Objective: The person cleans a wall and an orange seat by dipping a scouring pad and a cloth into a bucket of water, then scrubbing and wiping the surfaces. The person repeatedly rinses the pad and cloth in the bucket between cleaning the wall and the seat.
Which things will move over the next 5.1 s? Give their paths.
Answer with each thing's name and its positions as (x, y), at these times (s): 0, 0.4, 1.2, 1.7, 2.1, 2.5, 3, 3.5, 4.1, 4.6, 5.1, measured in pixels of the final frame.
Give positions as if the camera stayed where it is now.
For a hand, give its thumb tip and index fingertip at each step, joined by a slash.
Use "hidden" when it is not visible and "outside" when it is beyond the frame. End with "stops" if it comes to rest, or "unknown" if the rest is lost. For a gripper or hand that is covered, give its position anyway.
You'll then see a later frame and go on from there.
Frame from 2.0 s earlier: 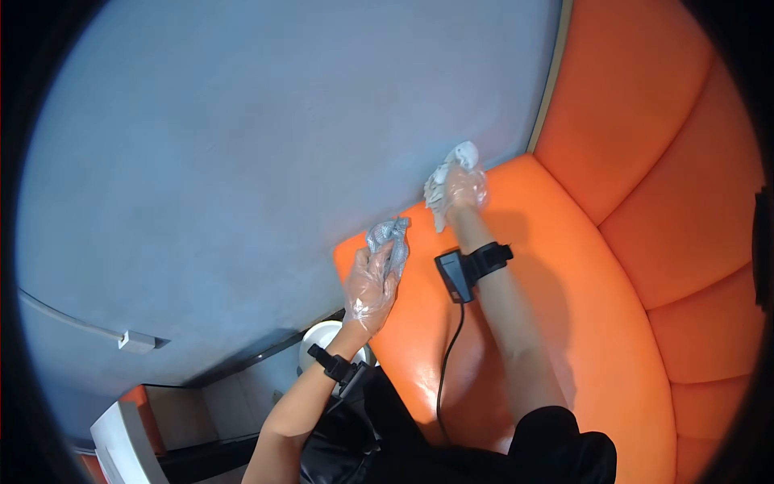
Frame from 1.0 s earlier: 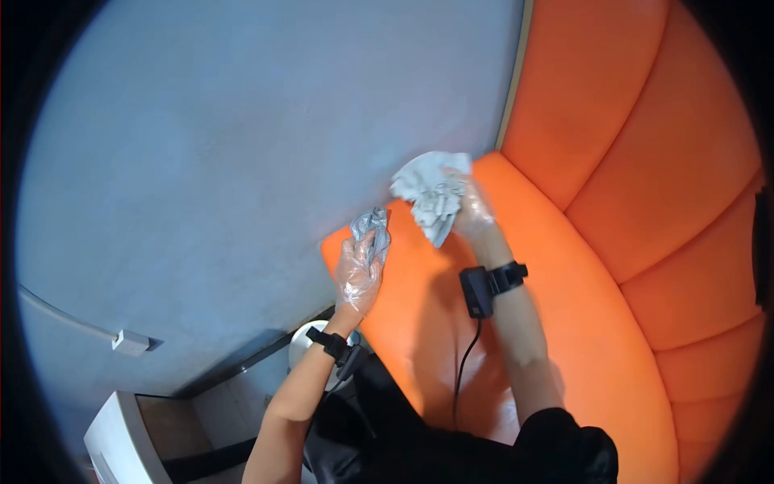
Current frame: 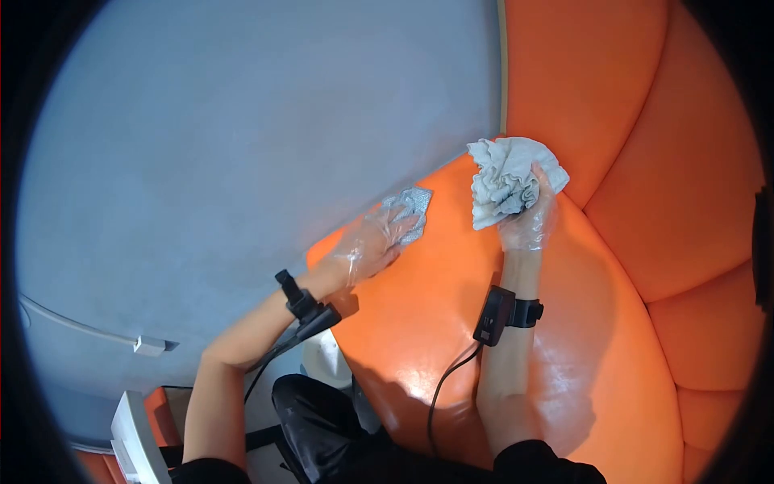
silver mesh scouring pad: (410, 213) (415, 105) (415, 146) (477, 107) (417, 136) (450, 118) (432, 131) (438, 125) (405, 184) (449, 160) (478, 138)
light gray cloth: (513, 178) (513, 179) (515, 178) (517, 177) (516, 178) (514, 178) (516, 178) (514, 174) (537, 189) stops
left hand: (400, 246)/(410, 210) (411, 152)/(431, 130) (420, 174)/(434, 157) (481, 141)/(487, 126) (417, 163)/(426, 147) (458, 149)/(466, 131) (428, 161)/(434, 148) (437, 153)/(443, 146) (395, 169)/(398, 166) (381, 264)/(371, 227) (381, 274)/(372, 238)
right hand: (535, 165)/(513, 154) (536, 166)/(514, 153) (542, 162)/(525, 154) (540, 161)/(521, 153) (540, 161)/(520, 153) (540, 161)/(524, 154) (541, 161)/(518, 151) (538, 157)/(520, 151) (413, 175)/(431, 144) (449, 163)/(471, 150) (487, 160)/(491, 158)

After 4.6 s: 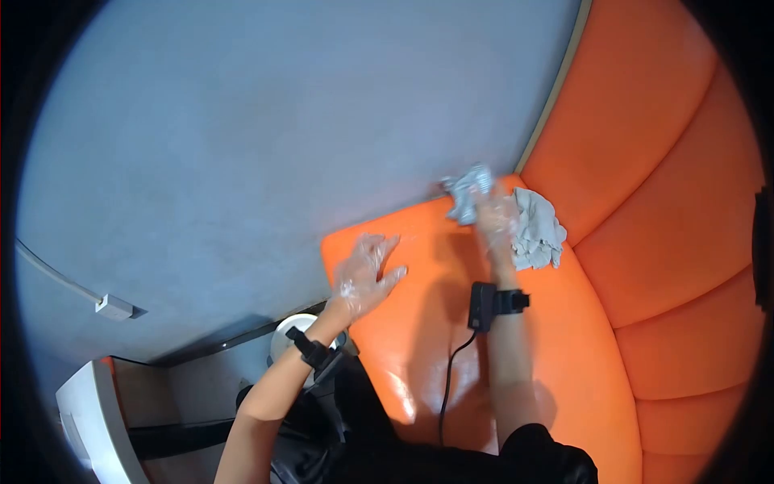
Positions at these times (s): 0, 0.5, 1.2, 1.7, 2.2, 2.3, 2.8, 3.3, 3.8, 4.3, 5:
silver mesh scouring pad: (467, 192) (481, 176) (488, 174) (377, 213) (493, 175) (492, 175) (394, 210) (444, 244) (455, 262) (466, 254) (474, 260)
light gray cloth: (537, 230) (537, 230) (537, 230) (537, 230) (537, 230) (537, 230) (537, 230) (537, 230) (525, 229) (506, 226) (609, 228)
left hand: (403, 271)/(395, 237) (400, 279)/(395, 246) (397, 278)/(395, 250) (397, 280)/(395, 251) (398, 281)/(396, 252) (398, 281)/(396, 252) (399, 280)/(396, 251) (401, 269)/(387, 231) (427, 260)/(430, 238) (452, 282)/(474, 253) (460, 280)/(480, 271)
right hand: (468, 196)/(485, 188) (485, 197)/(488, 195) (482, 197)/(490, 195) (387, 223)/(389, 219) (499, 208)/(497, 196) (499, 203)/(497, 194) (398, 223)/(405, 217) (450, 240)/(443, 234) (530, 229)/(552, 208) (514, 237)/(517, 215) (629, 241)/(621, 230)

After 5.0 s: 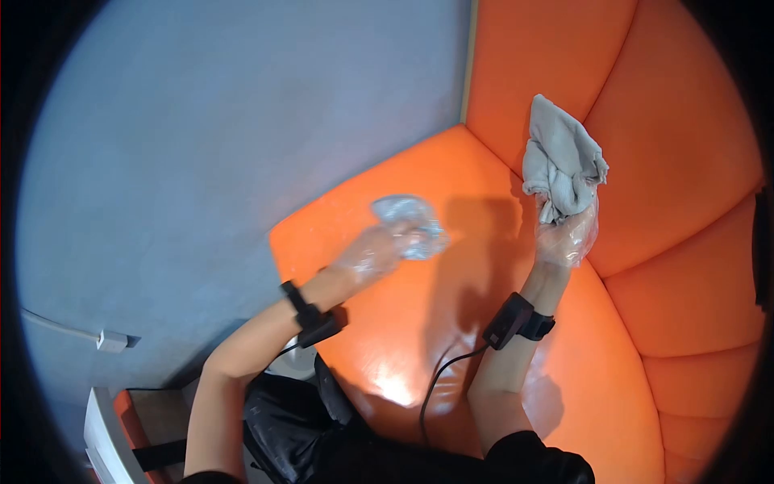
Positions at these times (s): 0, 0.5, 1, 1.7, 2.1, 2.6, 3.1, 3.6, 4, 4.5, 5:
silver mesh scouring pad: (411, 225) (477, 145) (507, 188) (499, 190) (382, 211) (324, 293) (320, 302) (317, 308) (328, 310) (320, 309) (254, 308)
light gray cloth: (562, 160) (558, 161) (560, 158) (553, 159) (495, 189) (504, 206) (398, 239) (386, 243) (573, 269) (377, 304) (568, 221)
left hand: (400, 249)/(420, 236) (478, 151)/(490, 143) (529, 214)/(537, 201) (483, 224)/(502, 213) (363, 247)/(390, 227) (317, 341)/(333, 312) (307, 341)/(323, 315) (308, 340)/(323, 317) (312, 341)/(329, 319) (312, 332)/(310, 304) (251, 321)/(244, 300)
right hand: (591, 170)/(580, 160) (589, 174)/(581, 160) (587, 176)/(577, 164) (580, 174)/(570, 162) (493, 198)/(523, 172) (519, 196)/(525, 171) (413, 247)/(391, 228) (406, 265)/(408, 227) (574, 294)/(587, 257) (404, 314)/(399, 287) (566, 219)/(574, 203)

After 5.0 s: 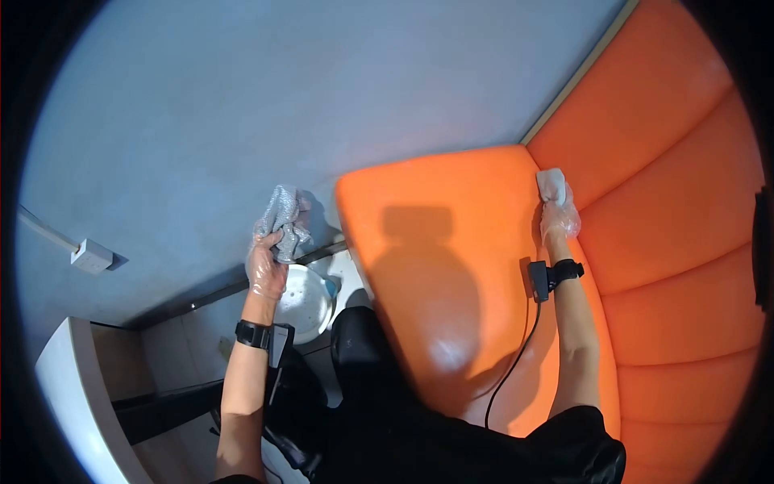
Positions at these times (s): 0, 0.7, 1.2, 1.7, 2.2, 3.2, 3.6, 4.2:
silver mesh scouring pad: (284, 220) (289, 217) (287, 218) (288, 228) (291, 211) (389, 165) (381, 178) (369, 145)
light gray cloth: (551, 188) (350, 183) (412, 261) (376, 195) (408, 170) (433, 148) stops
left hand: (280, 232)/(273, 213) (281, 232)/(277, 213) (281, 232)/(276, 214) (284, 236)/(277, 221) (284, 222)/(282, 213) (386, 185)/(357, 115) (357, 179)/(354, 160) (390, 157)/(393, 149)
right hand: (550, 186)/(556, 177) (379, 195)/(356, 176) (444, 253)/(428, 235) (397, 201)/(393, 173) (415, 170)/(450, 145) (406, 175)/(413, 164) (408, 170)/(407, 157) (384, 178)/(388, 158)

